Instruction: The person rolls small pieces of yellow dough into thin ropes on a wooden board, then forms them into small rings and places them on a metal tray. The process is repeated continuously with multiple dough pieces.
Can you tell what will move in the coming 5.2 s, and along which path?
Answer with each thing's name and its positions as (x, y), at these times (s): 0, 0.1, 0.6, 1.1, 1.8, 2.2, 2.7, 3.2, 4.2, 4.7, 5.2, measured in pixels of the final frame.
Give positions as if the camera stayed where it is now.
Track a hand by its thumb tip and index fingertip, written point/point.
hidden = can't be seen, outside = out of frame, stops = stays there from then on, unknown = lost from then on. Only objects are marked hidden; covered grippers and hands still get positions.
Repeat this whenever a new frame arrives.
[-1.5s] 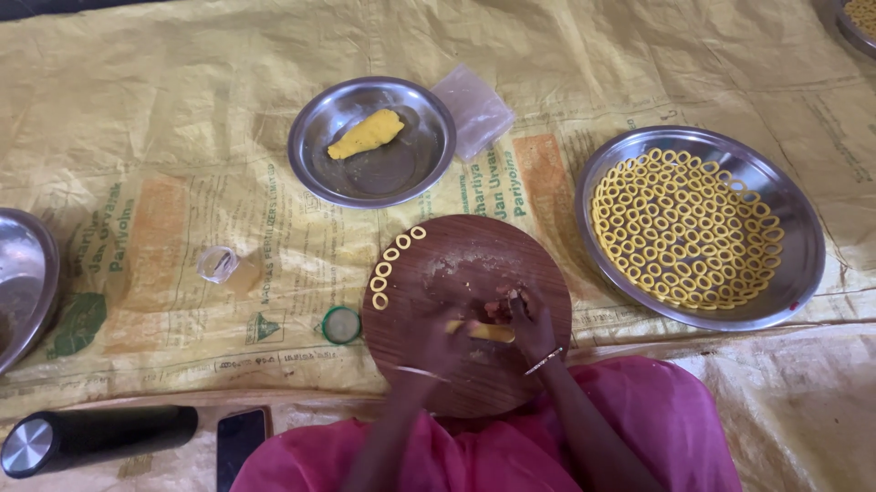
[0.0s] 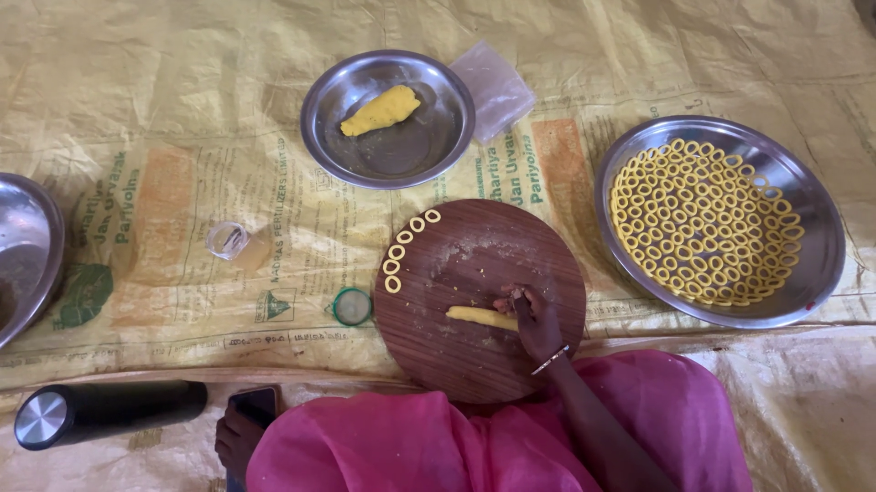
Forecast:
small yellow dough rope: (483, 317) (483, 318) (477, 324) (484, 259) (467, 275) (460, 328) (420, 278) (458, 286) (489, 320) (464, 280) (472, 332)
left hand: (252, 416)/(210, 407) (259, 415)/(216, 404) (249, 335)/(206, 319) (396, 276)/(389, 252) (396, 273)/(390, 252) (394, 268)/(388, 252) (394, 267)/(388, 252) (394, 269)/(390, 255) (399, 275)/(397, 263) (405, 275)/(403, 263) (408, 279)/(405, 267)
right hand: (517, 293)/(506, 289) (515, 294)/(504, 289) (451, 347)/(458, 308) (466, 216)/(477, 183) (430, 257)/(432, 222) (410, 346)/(411, 310) (421, 291)/(411, 262) (459, 271)/(443, 253) (477, 343)/(482, 302) (444, 273)/(438, 236) (449, 369)/(436, 334)

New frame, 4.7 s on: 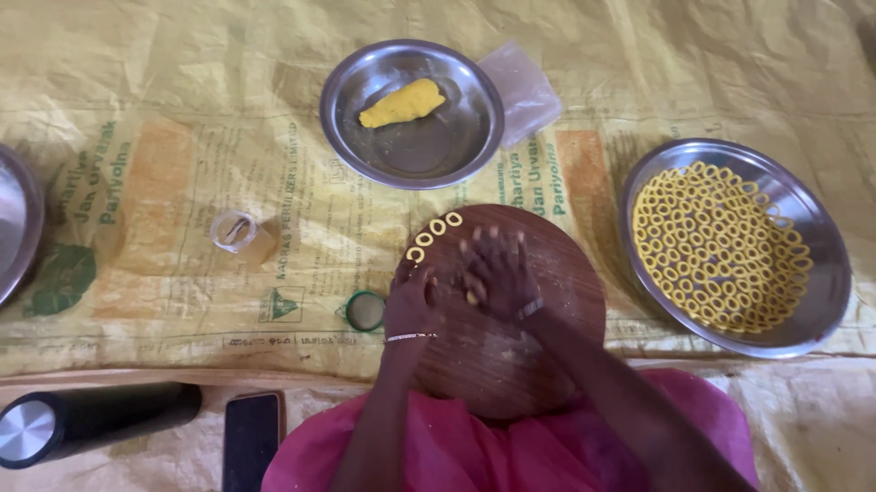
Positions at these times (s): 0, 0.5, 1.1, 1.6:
small yellow dough rope: (490, 290) (496, 344) (497, 286) (509, 300)
left hand: (433, 282)/(431, 268) (435, 286)/(432, 272) (430, 285)/(427, 270) (413, 293)/(415, 274)
right hand: (468, 280)/(466, 242) (471, 381)/(460, 343) (457, 254)/(461, 218) (514, 322)/(512, 310)

